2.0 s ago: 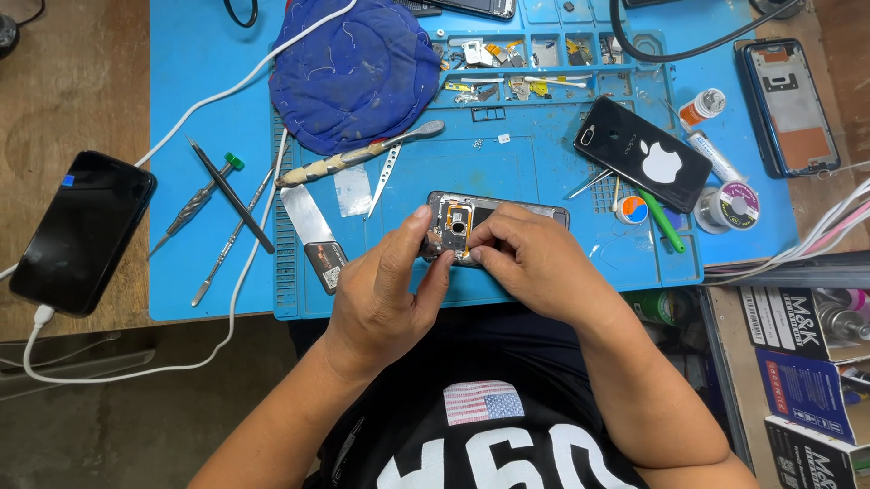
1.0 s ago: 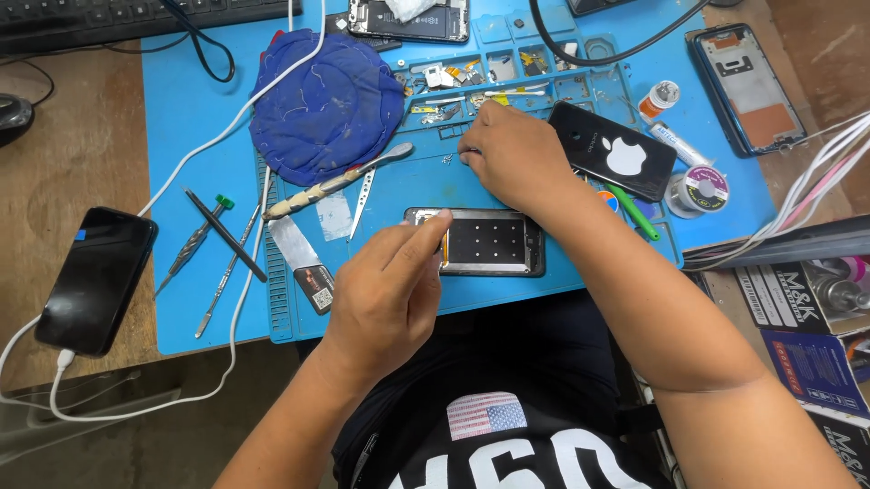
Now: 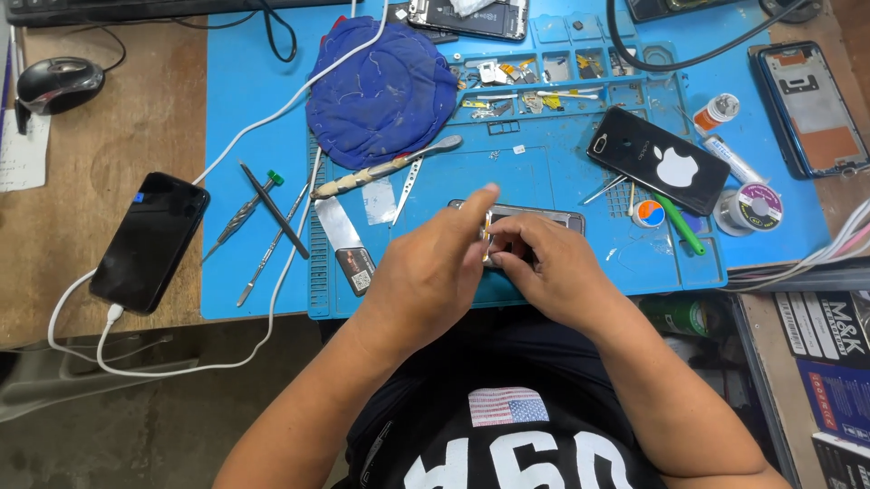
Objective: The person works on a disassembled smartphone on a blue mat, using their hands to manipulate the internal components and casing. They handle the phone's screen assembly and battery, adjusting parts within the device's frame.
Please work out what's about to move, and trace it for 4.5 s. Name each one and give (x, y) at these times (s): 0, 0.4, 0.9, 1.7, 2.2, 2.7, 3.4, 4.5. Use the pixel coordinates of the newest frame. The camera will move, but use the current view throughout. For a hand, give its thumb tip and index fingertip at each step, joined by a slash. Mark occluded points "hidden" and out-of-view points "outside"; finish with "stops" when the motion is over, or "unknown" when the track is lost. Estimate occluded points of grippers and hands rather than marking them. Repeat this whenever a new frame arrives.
small precision screwdriver: (487, 231) (435, 225) (455, 238) hidden hidden (466, 234) (414, 207) hidden
left hand: (476, 244)/(494, 184) (452, 237)/(417, 174) (454, 249)/(457, 198) (473, 246)/(481, 189) (461, 240)/(477, 185) (460, 249)/(481, 192) (435, 216)/(401, 157) (463, 211)/(478, 159)
right hand: (497, 254)/(493, 241) (477, 257)/(475, 231) (469, 253)/(456, 227) (518, 164)/(515, 163) (496, 168)/(506, 170) (475, 247)/(481, 230) (471, 239)/(467, 211) (519, 179)/(510, 168)

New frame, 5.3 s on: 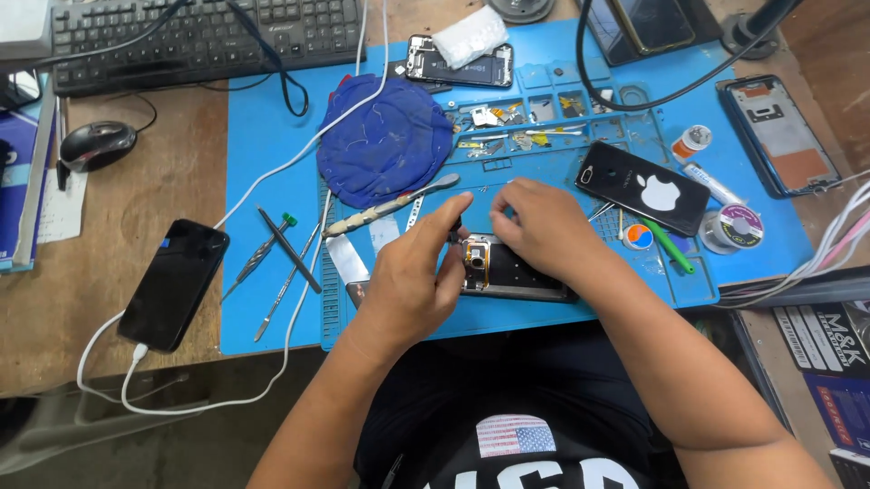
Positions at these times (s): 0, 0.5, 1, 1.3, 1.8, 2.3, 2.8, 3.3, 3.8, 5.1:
small precision screwdriver: (458, 231) (433, 236) (404, 242) (391, 250) (414, 259) (434, 259) (455, 259) (450, 255) (450, 243) (570, 205)
left hand: (455, 248)/(469, 194) (459, 249)/(463, 193) (419, 248)/(382, 196) (411, 256)/(361, 204) (429, 265)/(402, 218) (445, 278)/(449, 225) (452, 270)/(469, 219) (452, 263)/(455, 215) (455, 256)/(445, 201) (570, 215)/(559, 159)
right hand: (491, 216)/(501, 216) (485, 271)/(480, 258) (461, 270)/(468, 249) (459, 271)/(470, 247) (455, 276)/(453, 255) (456, 281)/(441, 254) (504, 192)/(497, 183) (496, 190)/(500, 192) (534, 210)/(532, 199) (582, 236)/(582, 214)

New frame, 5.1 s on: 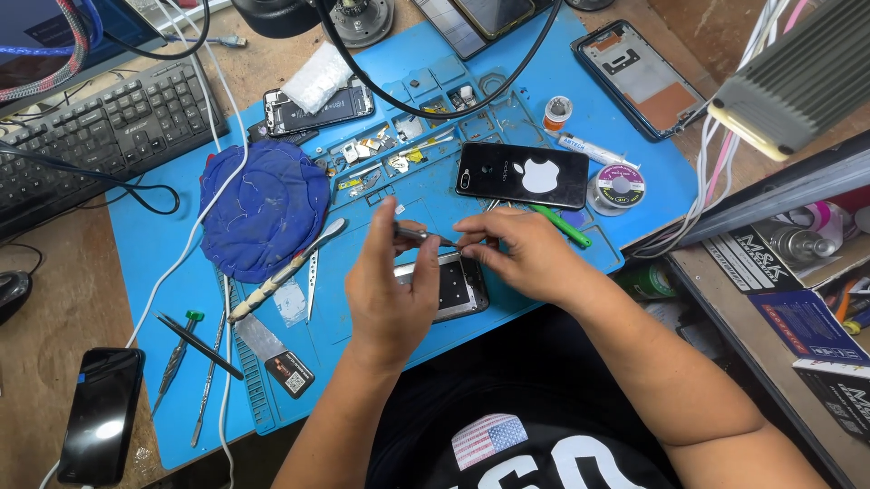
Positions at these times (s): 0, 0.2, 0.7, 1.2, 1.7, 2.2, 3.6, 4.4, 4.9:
small precision screwdriver: (419, 235) (432, 239) (450, 239) hidden hidden hidden (435, 243) (444, 244) hidden
left hand: (429, 241)/(384, 199) (440, 243)/(420, 199) (452, 243)/(450, 197) (447, 231)/(469, 197) (452, 229)/(466, 192) (440, 226)/(455, 186) (451, 252)/(414, 205) (455, 251)/(439, 208) (474, 241)/(476, 205)
right hand: (463, 249)/(455, 228) (475, 252)/(451, 227) (479, 261)/(456, 220) (458, 267)/(442, 219) (448, 247)/(454, 245) (475, 296)/(464, 228) (475, 264)/(479, 261) (476, 269)/(468, 246) (478, 250)/(459, 228)

